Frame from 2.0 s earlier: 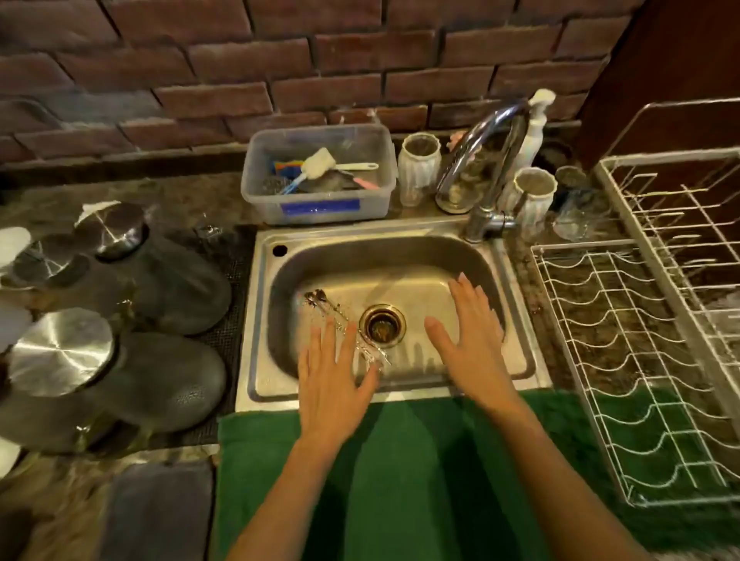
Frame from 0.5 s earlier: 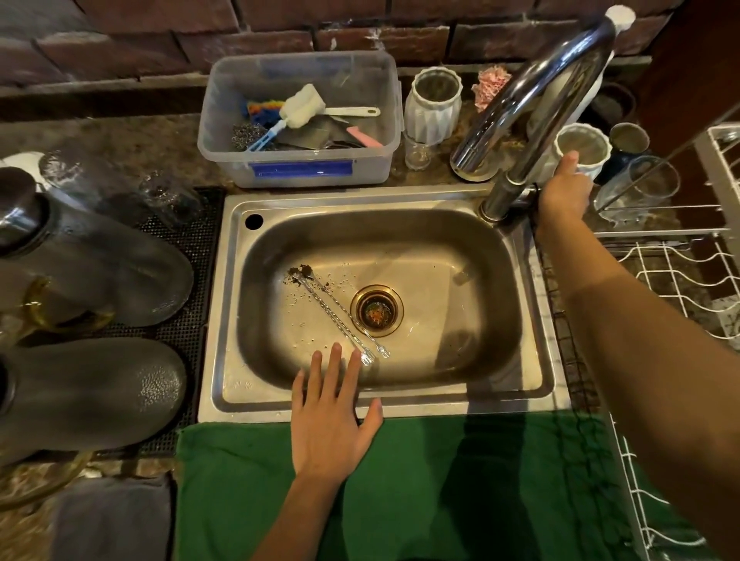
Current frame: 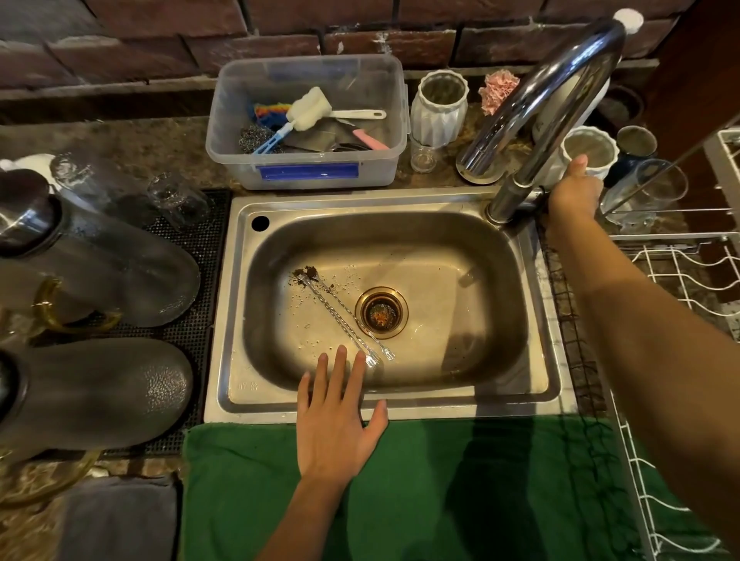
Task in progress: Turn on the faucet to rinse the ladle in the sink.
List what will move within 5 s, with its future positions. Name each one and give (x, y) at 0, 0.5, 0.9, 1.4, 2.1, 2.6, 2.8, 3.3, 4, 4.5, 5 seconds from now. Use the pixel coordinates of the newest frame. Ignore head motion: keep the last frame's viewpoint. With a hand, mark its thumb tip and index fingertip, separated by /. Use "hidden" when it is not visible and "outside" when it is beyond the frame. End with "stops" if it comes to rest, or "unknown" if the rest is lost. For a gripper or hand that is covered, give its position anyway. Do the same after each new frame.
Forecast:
chrome faucet lever: (548, 197) (548, 199) (550, 199) (551, 198) (549, 197) (569, 183) stops
twisted metal bar spoon with fork end: (335, 317) (335, 317) (335, 317) (335, 317) (335, 317) (335, 317) (335, 317) (335, 317) (341, 319) (336, 313) (439, 299)
left hand: (379, 403)/(356, 356) (380, 403)/(356, 355) (380, 402)/(356, 354) (380, 401)/(356, 353) (380, 399)/(357, 354) (378, 394)/(354, 353) (378, 397)/(357, 356) (327, 317)/(320, 307) (337, 304)/(334, 312) (332, 309)/(332, 305) (421, 296)/(426, 294)
right hand: (581, 155)/(571, 175) (581, 157)/(570, 175) (583, 159)/(570, 174) (584, 161)/(571, 174) (582, 165)/(574, 179) (468, 300)/(468, 288) (451, 314)/(456, 300) (433, 335)/(438, 320) (436, 334)/(434, 325) (427, 340)/(414, 342) (446, 297)/(434, 290)

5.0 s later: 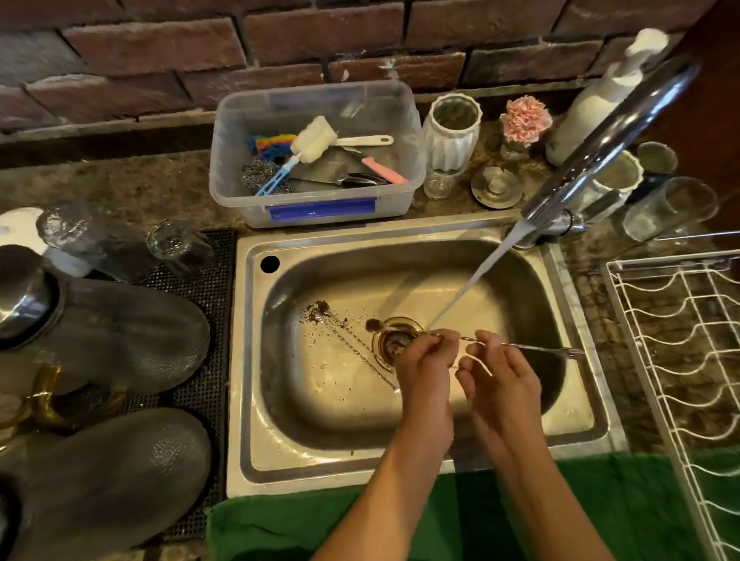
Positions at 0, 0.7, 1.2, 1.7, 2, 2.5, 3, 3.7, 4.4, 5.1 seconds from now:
twisted metal bar spoon with fork end: (474, 340) (531, 344) (537, 345) (559, 354) (557, 354) (543, 318) (463, 300) (378, 327) (370, 330) (422, 321)
left hand: (456, 339)/(463, 337) (466, 298)/(470, 300) (441, 283)/(454, 290) (458, 290)/(468, 298) (444, 292)/(463, 303) (443, 302)/(445, 296) (381, 318)/(384, 316) (297, 350)/(297, 343) (285, 354)/(285, 349) (343, 351)/(351, 343)
right hand: (487, 341)/(472, 334) (536, 339)/(518, 338) (551, 346)/(531, 343) (568, 353)/(556, 350) (567, 352)/(545, 349) (560, 312)/(535, 308) (464, 289)/(453, 289) (468, 295)/(451, 293) (454, 290)/(451, 308) (432, 306)/(419, 306)

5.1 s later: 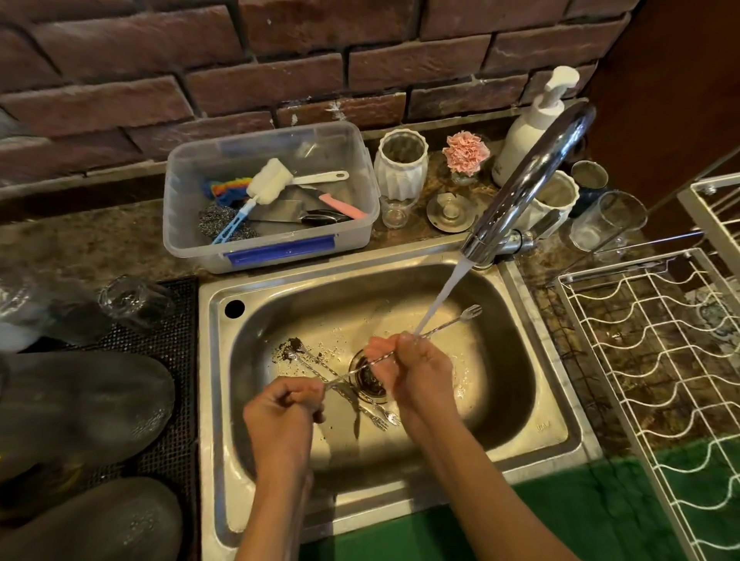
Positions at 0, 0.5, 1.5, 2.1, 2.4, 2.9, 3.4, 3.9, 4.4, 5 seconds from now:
twisted metal bar spoon with fork end: (391, 353) (439, 332) (411, 337) (388, 351) (398, 338) (489, 332) (495, 337) (405, 322) (363, 337) (407, 359)
left hand: (315, 392)/(321, 384) (364, 357)/(367, 356) (332, 378)/(333, 367) (303, 396)/(304, 386) (321, 357)/(317, 348) (415, 325)/(416, 321) (414, 319)/(421, 319) (342, 329)/(351, 323) (330, 331)/(337, 332) (414, 338)/(414, 355)
right hand: (399, 337)/(386, 338) (393, 339)/(385, 340) (432, 318)/(419, 321) (453, 309)/(451, 310) (477, 310)/(464, 317) (479, 326)/(463, 326) (489, 329)/(469, 329) (460, 311)/(443, 314) (461, 343)/(449, 348) (410, 371)/(404, 374)

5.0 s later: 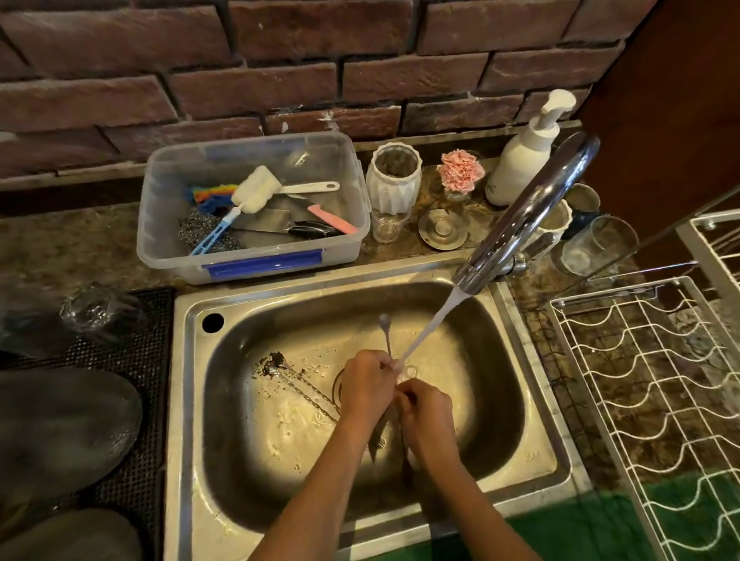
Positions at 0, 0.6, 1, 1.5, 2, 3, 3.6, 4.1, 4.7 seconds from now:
twisted metal bar spoon with fork end: (394, 387) (402, 378) (394, 385) (414, 334) stops
twisted metal bar spoon with fork end: (316, 404) (316, 404) (316, 406) (318, 405) (412, 385) (474, 379) (501, 392) (501, 393) (497, 378)
left hand: (401, 359)/(401, 378) (313, 414)/(322, 401) (310, 396)/(306, 403) (307, 398)/(308, 393) (391, 382)/(397, 374) (409, 351)/(415, 349) (411, 348)/(414, 345) (414, 352)/(408, 338) (410, 347)/(409, 343)
right hand: (397, 393)/(390, 397) (410, 379)/(405, 381) (407, 385)/(400, 384) (408, 399)/(401, 411) (415, 386)/(404, 378) (468, 378)/(458, 376) (500, 391)/(489, 388) (499, 389)/(485, 385) (502, 373)/(481, 371)

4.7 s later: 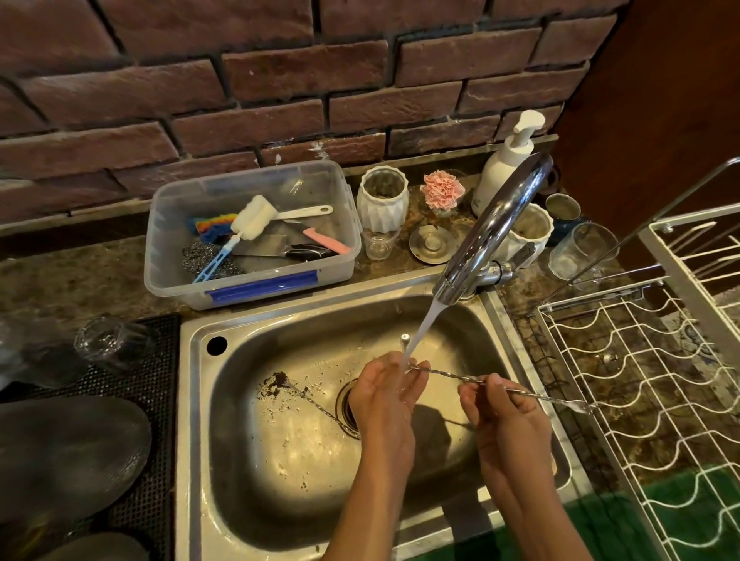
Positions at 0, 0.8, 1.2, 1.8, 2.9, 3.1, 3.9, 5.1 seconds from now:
twisted metal bar spoon with fork end: (486, 383) (343, 387) (332, 402) (373, 379) (342, 391) (350, 388) (325, 397) (414, 368)
left hand: (404, 358)/(403, 355) (257, 411)/(269, 406) (241, 430)/(250, 424) (291, 406)/(299, 399) (263, 433)/(272, 430) (268, 422)/(280, 420) (228, 433)/(236, 427) (371, 370)/(377, 363)
right hand: (492, 379)/(473, 378) (388, 366)/(377, 365) (394, 370)/(400, 372) (375, 367)/(368, 368) (402, 355)/(397, 354) (424, 349)/(405, 355) (400, 355)/(395, 382) (452, 353)/(434, 361)

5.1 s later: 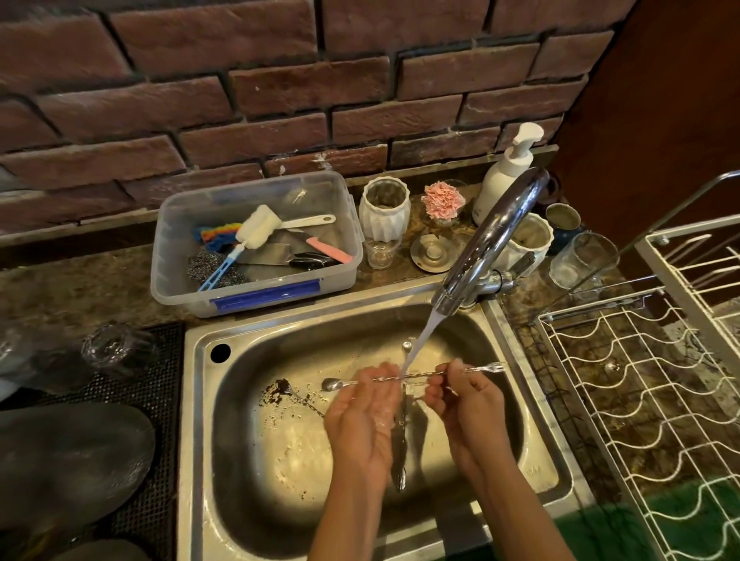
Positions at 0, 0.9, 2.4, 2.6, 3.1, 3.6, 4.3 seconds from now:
twisted metal bar spoon with fork end: (414, 376) (441, 388) (417, 411) (415, 407) (412, 376) stops
twisted metal bar spoon with fork end: (317, 411) (317, 411) (317, 411) (317, 413) (308, 409) (423, 394) (487, 406)
left hand: (372, 378)/(378, 371) (423, 372)/(436, 370) (316, 429)/(323, 427) (323, 411)/(324, 424) (321, 395)/(327, 404) (407, 390)/(414, 389) (387, 362)/(398, 365)
right hand: (452, 362)/(435, 369) (443, 383)/(435, 391) (422, 399)/(421, 396) (419, 399)/(420, 399) (393, 453)/(391, 475) (424, 391)/(410, 395) (476, 401)/(465, 401)

